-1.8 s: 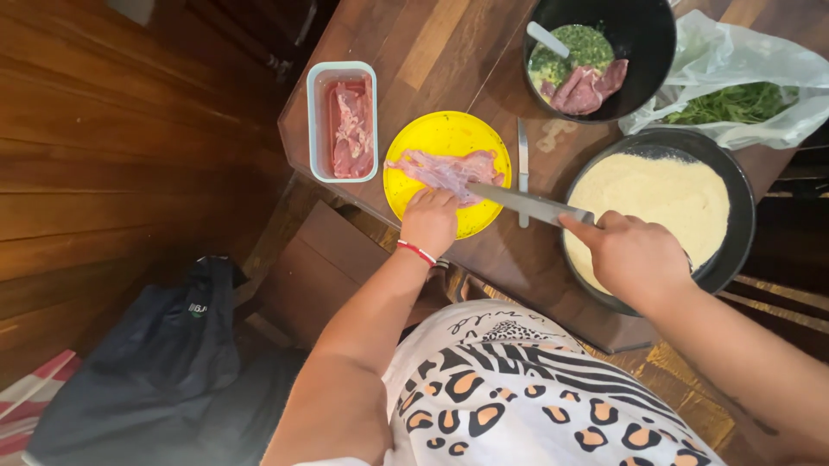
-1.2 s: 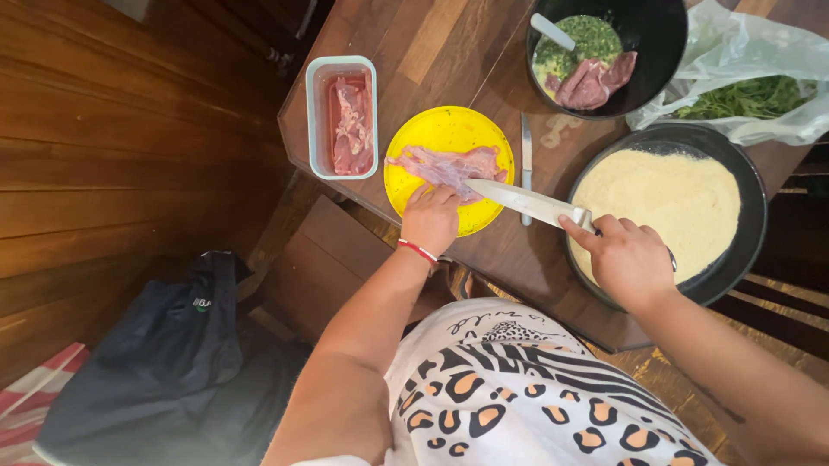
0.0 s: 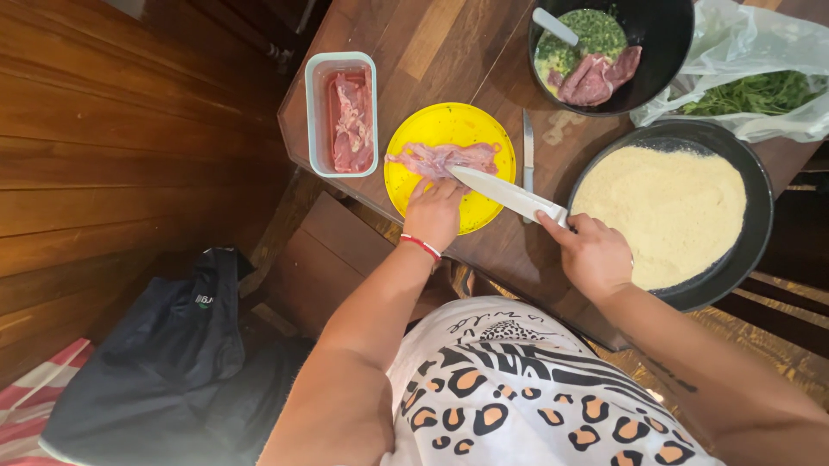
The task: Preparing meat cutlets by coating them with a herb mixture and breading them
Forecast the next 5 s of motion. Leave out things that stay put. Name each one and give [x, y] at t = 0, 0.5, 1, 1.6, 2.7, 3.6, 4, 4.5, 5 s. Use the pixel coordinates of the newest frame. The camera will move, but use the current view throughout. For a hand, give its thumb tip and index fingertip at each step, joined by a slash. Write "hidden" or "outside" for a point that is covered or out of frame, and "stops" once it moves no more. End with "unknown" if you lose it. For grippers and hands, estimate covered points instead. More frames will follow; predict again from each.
large kitchen knife: [521, 201] [523, 194] [522, 192] [513, 195] [512, 151] [552, 193] [546, 186] [538, 188] [551, 194]
thin slice of raw meat: [443, 160] [441, 156] [447, 152] [449, 151] [459, 157] [471, 168] [471, 158] [476, 151] [479, 153]
left hand: [459, 200]/[465, 191] [441, 189]/[450, 184] [450, 165]/[445, 160] [447, 164]/[445, 166] [465, 180]/[453, 162] [481, 175]/[480, 156] [440, 183]/[430, 168] [503, 175]/[502, 158] [490, 167]/[499, 158]
right hand: [567, 238]/[542, 219] [566, 234]/[545, 213] [568, 231]/[544, 212] [552, 233]/[530, 213] [540, 203]/[530, 173] [570, 243]/[566, 212] [571, 237]/[563, 208] [565, 241]/[559, 216] [573, 248]/[568, 222]

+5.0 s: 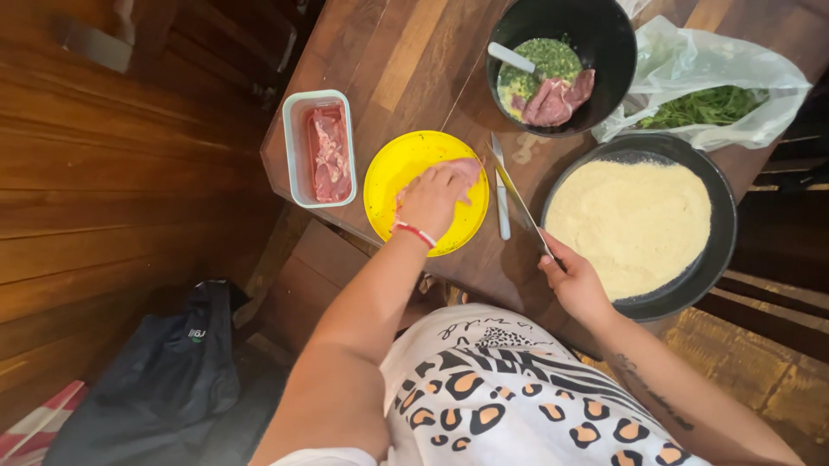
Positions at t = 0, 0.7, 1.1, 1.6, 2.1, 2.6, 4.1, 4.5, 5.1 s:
large kitchen knife: [522, 210] [511, 216] [514, 214] [513, 212] [509, 215] [510, 217] [488, 218] [501, 215] [464, 225]
thin slice of raw meat: [449, 175] [435, 184] [440, 183] [439, 190] [439, 193] [431, 187] [415, 155] [429, 184] [425, 191]
left hand: [461, 188]/[469, 179] [471, 203]/[462, 194] [466, 206]/[455, 208] [468, 187]/[472, 205] [440, 176]/[452, 182] [434, 171]/[435, 180] [407, 147]/[392, 158] [431, 219]/[431, 223] [424, 232]/[421, 231]
right hand: [547, 260]/[540, 235] [543, 264]/[534, 241] [546, 267]/[539, 244] [545, 263]/[537, 241] [545, 265]/[536, 241] [546, 271]/[535, 246] [523, 272]/[511, 244] [534, 267]/[521, 238] [515, 264]/[482, 232]

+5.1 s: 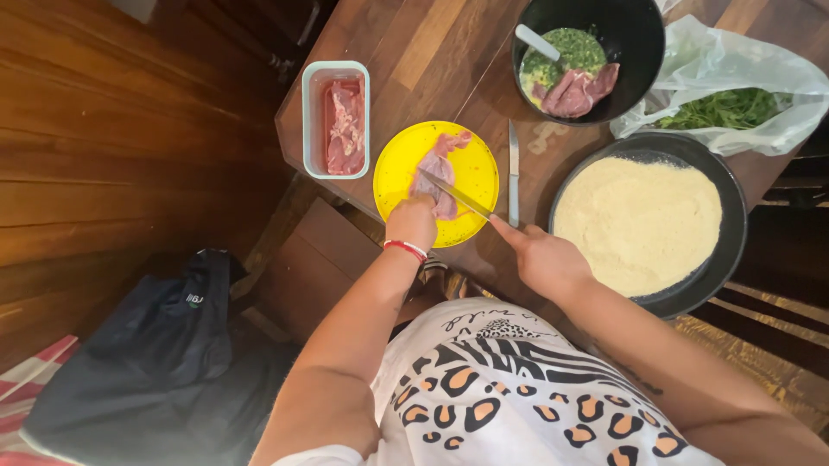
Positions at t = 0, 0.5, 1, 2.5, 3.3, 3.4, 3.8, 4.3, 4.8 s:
large kitchen knife: [477, 207] [475, 209] [474, 213] [475, 207] [482, 204] [498, 199] [483, 221] [505, 202] [519, 192]
left hand: [433, 216]/[430, 214] [442, 220]/[434, 216] [441, 222]/[442, 219] [443, 216]/[437, 204] [439, 215]/[438, 201] [435, 217]/[445, 194] [437, 199]/[421, 182] [429, 191]/[418, 185] [451, 178]/[455, 155]
right hand: [525, 251]/[495, 216] [520, 253]/[492, 220] [516, 257]/[488, 226] [506, 247]/[487, 218] [514, 247]/[496, 215] [525, 243]/[512, 214] [524, 257]/[502, 229] [539, 250]/[526, 219] [547, 252]/[537, 218]

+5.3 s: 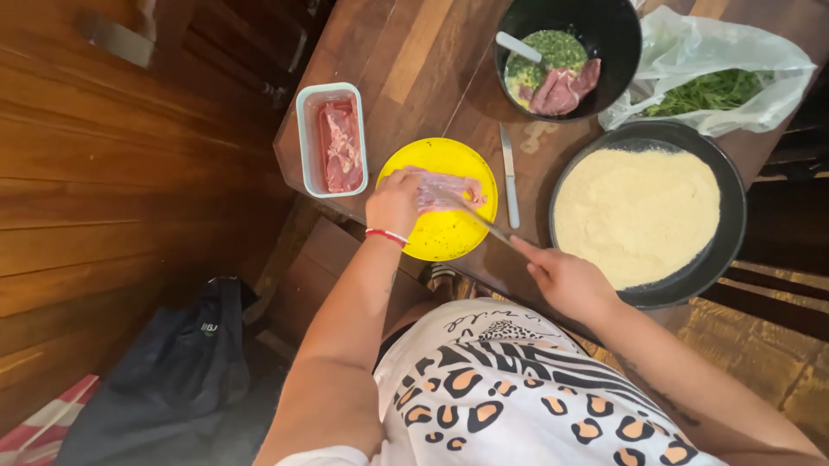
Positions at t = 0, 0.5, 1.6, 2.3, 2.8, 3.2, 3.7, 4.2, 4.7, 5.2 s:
large kitchen knife: [490, 227] [471, 227] [468, 225] [479, 205] [493, 211] [490, 211] [485, 208] [494, 219] stops
left hand: [417, 190]/[419, 181] [416, 205]/[424, 186] [430, 187]/[417, 182] [421, 209]/[417, 200] [413, 210]/[415, 206] [436, 210]/[429, 202] [431, 216]/[434, 207] stops
right hand: [533, 268]/[513, 243] [511, 260]/[487, 238] [509, 257]/[485, 236] [542, 227]/[499, 205] [576, 229]/[528, 208] [566, 235]/[518, 209] [553, 238]/[510, 206] [565, 248]/[519, 220] [564, 250]/[518, 224] [573, 247]/[524, 223]

